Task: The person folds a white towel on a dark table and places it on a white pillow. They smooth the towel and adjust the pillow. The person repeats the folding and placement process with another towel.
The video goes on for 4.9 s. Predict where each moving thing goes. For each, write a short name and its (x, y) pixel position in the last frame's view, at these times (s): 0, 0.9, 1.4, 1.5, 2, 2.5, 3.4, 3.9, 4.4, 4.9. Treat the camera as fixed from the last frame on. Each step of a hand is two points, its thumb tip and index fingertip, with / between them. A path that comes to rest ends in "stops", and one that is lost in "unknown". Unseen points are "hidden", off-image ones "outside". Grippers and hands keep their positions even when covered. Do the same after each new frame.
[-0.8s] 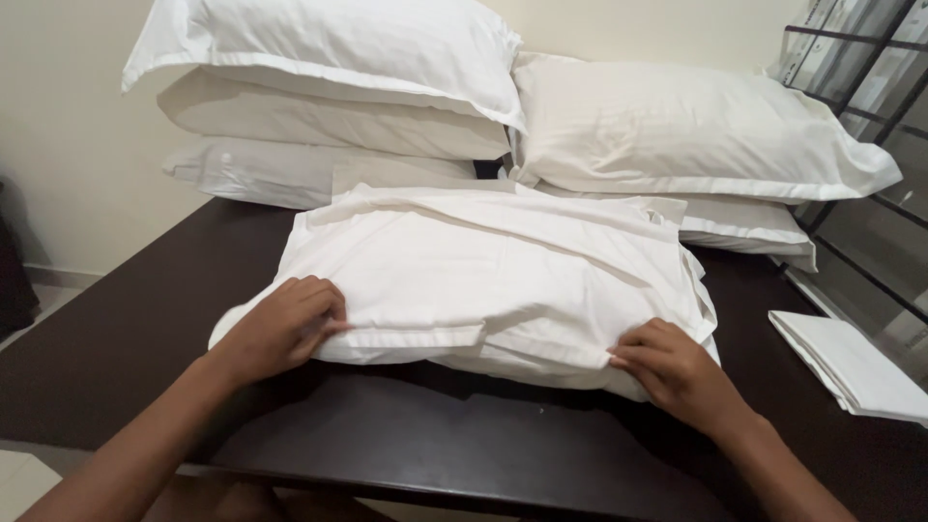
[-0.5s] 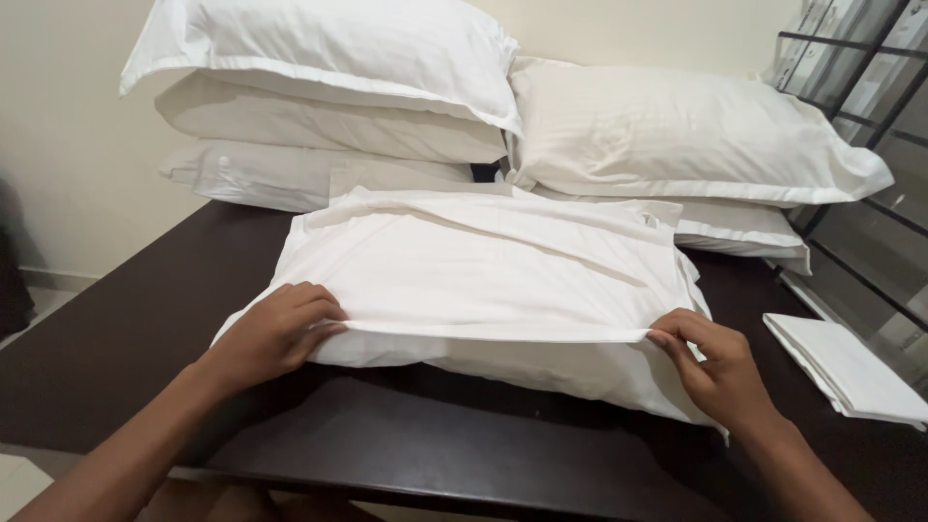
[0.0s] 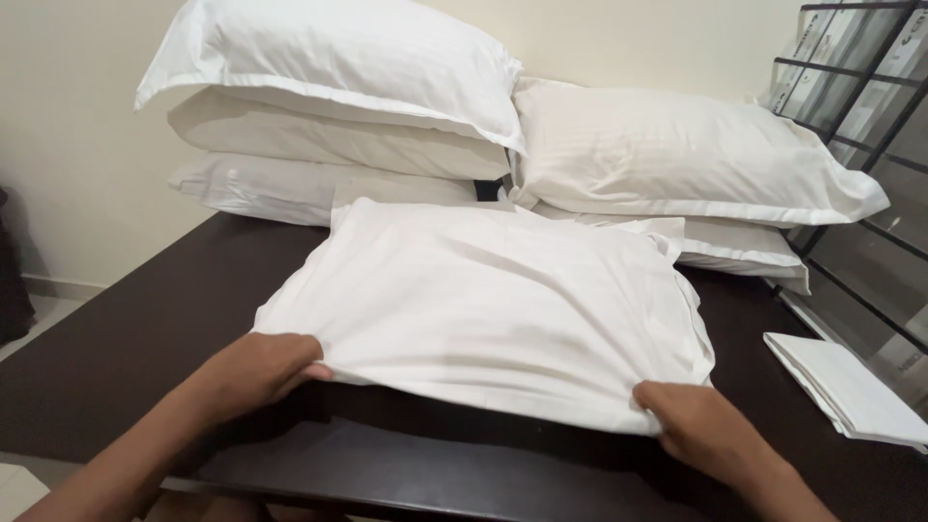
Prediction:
white towel (pillowcase-like cloth): (486, 309) (485, 312) (479, 307) (479, 309) (474, 311) (474, 323) (477, 338) (465, 339) stops
left hand: (327, 372)/(305, 365) (278, 403)/(253, 392) (480, 257)/(488, 233) (489, 251)/(496, 219) (401, 216)/(390, 205) (367, 222)/(343, 221) (451, 226)/(445, 234) (396, 228)/(386, 230) (358, 237)/(339, 239) (407, 190)/(406, 186)
right hand: (655, 425)/(644, 400) (691, 474)/(655, 405) (518, 259)/(520, 230) (497, 255)/(506, 227) (583, 235)/(597, 250) (610, 254)/(629, 264) (552, 244)/(559, 256) (576, 266)/(575, 266) (577, 254)/(578, 259) (578, 250)/(595, 252)

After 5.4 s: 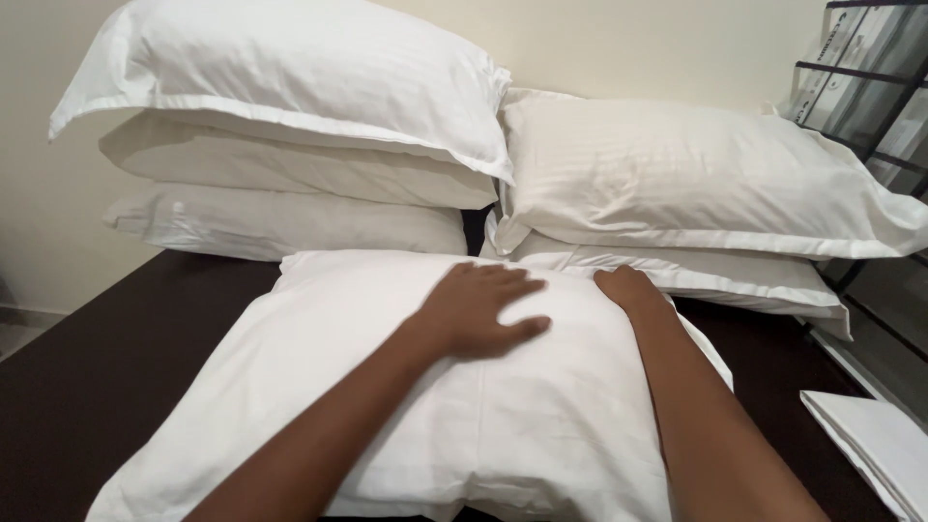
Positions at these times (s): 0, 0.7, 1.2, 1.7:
white towel (pillowcase-like cloth): (457, 374) (449, 361) (469, 360) (466, 350)
left hand: (546, 328)/(542, 284) (316, 260)/(287, 260) (540, 317)/(538, 287) (392, 285)/(369, 252)
right hand: (602, 275)/(617, 277) (601, 255)/(616, 253) (528, 327)/(535, 280) (569, 328)/(606, 287)

